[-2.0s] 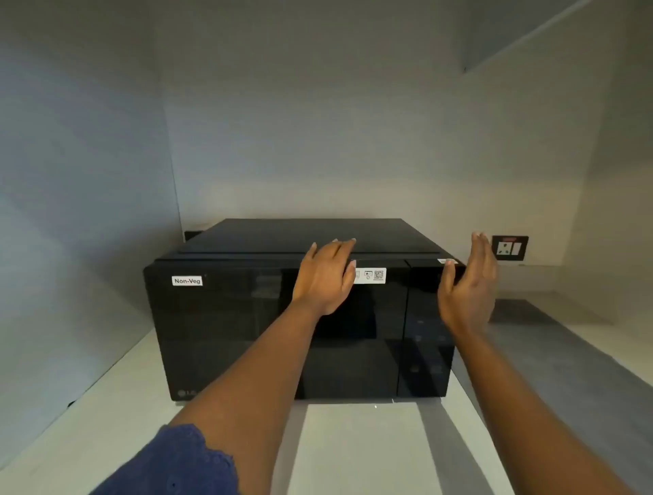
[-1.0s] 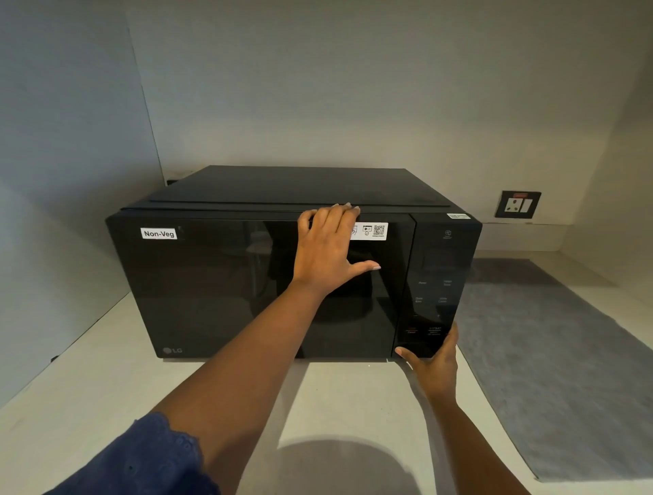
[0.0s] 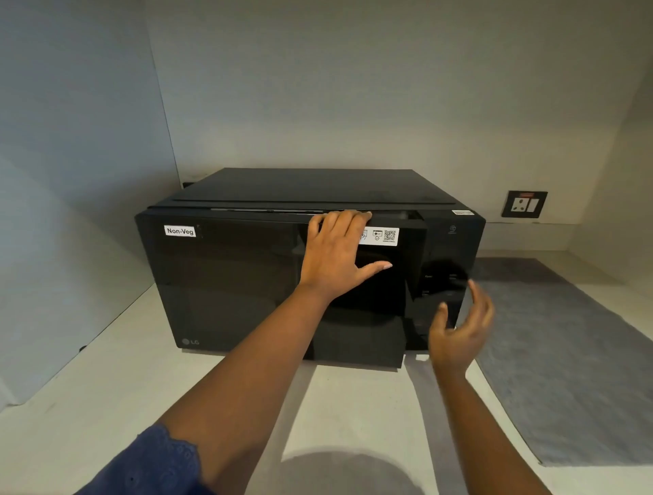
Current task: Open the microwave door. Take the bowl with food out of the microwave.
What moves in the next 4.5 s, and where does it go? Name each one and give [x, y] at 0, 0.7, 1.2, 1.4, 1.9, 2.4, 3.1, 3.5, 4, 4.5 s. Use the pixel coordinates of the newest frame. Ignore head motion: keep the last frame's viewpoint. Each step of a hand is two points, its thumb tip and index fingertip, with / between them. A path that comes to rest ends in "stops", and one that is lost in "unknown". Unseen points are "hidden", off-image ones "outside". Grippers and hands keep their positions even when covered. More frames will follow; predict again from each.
black microwave door: [283, 292] [298, 349] [240, 421] [177, 438] [30, 459] [89, 416] [121, 318] stops
left hand: [390, 258]/[364, 214] [349, 232]/[340, 242] [227, 252]/[201, 268] [185, 265]/[166, 232] [73, 302]/[82, 260] [170, 224]/[152, 220] [251, 268]/[258, 268] [255, 268]/[255, 268] [269, 259]/[269, 263] [272, 267]/[276, 269]
right hand: [444, 302]/[473, 283] [415, 273]/[400, 255] [313, 376]/[273, 351] outside/[129, 412] outside [69, 388]/[34, 360] [301, 292]/[293, 287] [319, 270]/[320, 266] [310, 268]/[308, 270] [318, 265]/[315, 274]

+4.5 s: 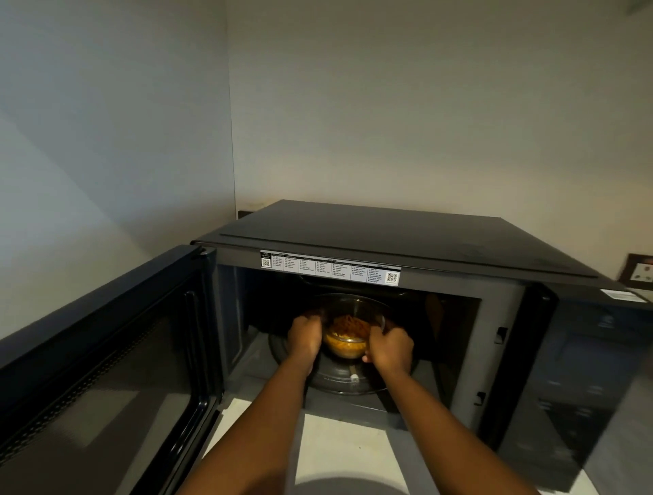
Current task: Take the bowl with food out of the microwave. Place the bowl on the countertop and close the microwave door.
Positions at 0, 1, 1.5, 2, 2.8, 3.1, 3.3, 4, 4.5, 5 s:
black microwave door: [107, 388] [107, 388] [107, 388] [107, 388] [107, 388] [107, 388] [107, 388] [107, 388] [107, 388] outside
glass bowl of orange food: [349, 332] [545, 443] outside outside outside outside outside stops
left hand: [320, 320]/[323, 321] [464, 389]/[481, 390] outside outside outside outside outside [451, 338]/[474, 343] [150, 251]/[174, 242] [55, 295]/[109, 291]
right hand: [377, 327]/[371, 336] [619, 428]/[603, 408] outside outside outside outside outside [573, 350]/[552, 331] [257, 358]/[225, 340] [1, 494]/outside

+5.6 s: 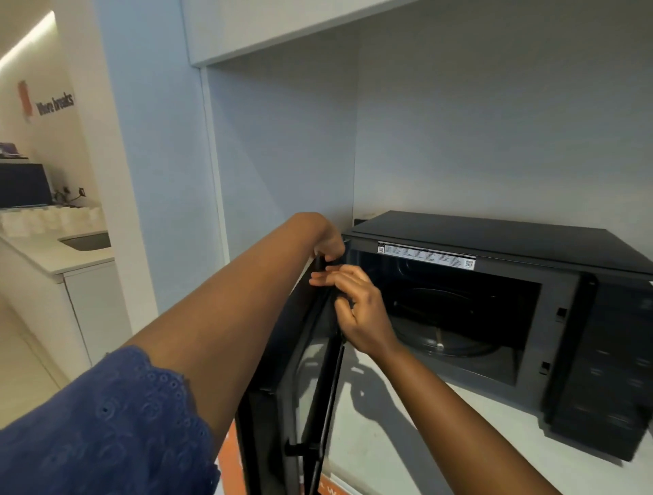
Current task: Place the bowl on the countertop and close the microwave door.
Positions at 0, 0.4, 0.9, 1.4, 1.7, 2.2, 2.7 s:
black microwave door: [301, 367] [377, 383] [413, 363] [428, 338] [430, 332] [427, 326] [425, 321]
left hand: [324, 254]/[321, 255] [366, 263]/[359, 266] [437, 263]/[413, 252] [484, 247]/[469, 229] [500, 283]/[483, 243] [503, 284]/[481, 249] [508, 281]/[483, 250]
right hand: [342, 300]/[311, 280] [383, 284]/[368, 280] [456, 332]/[441, 278] [501, 314]/[503, 253] [507, 307]/[519, 252] [512, 303]/[518, 255] [516, 300]/[519, 257]

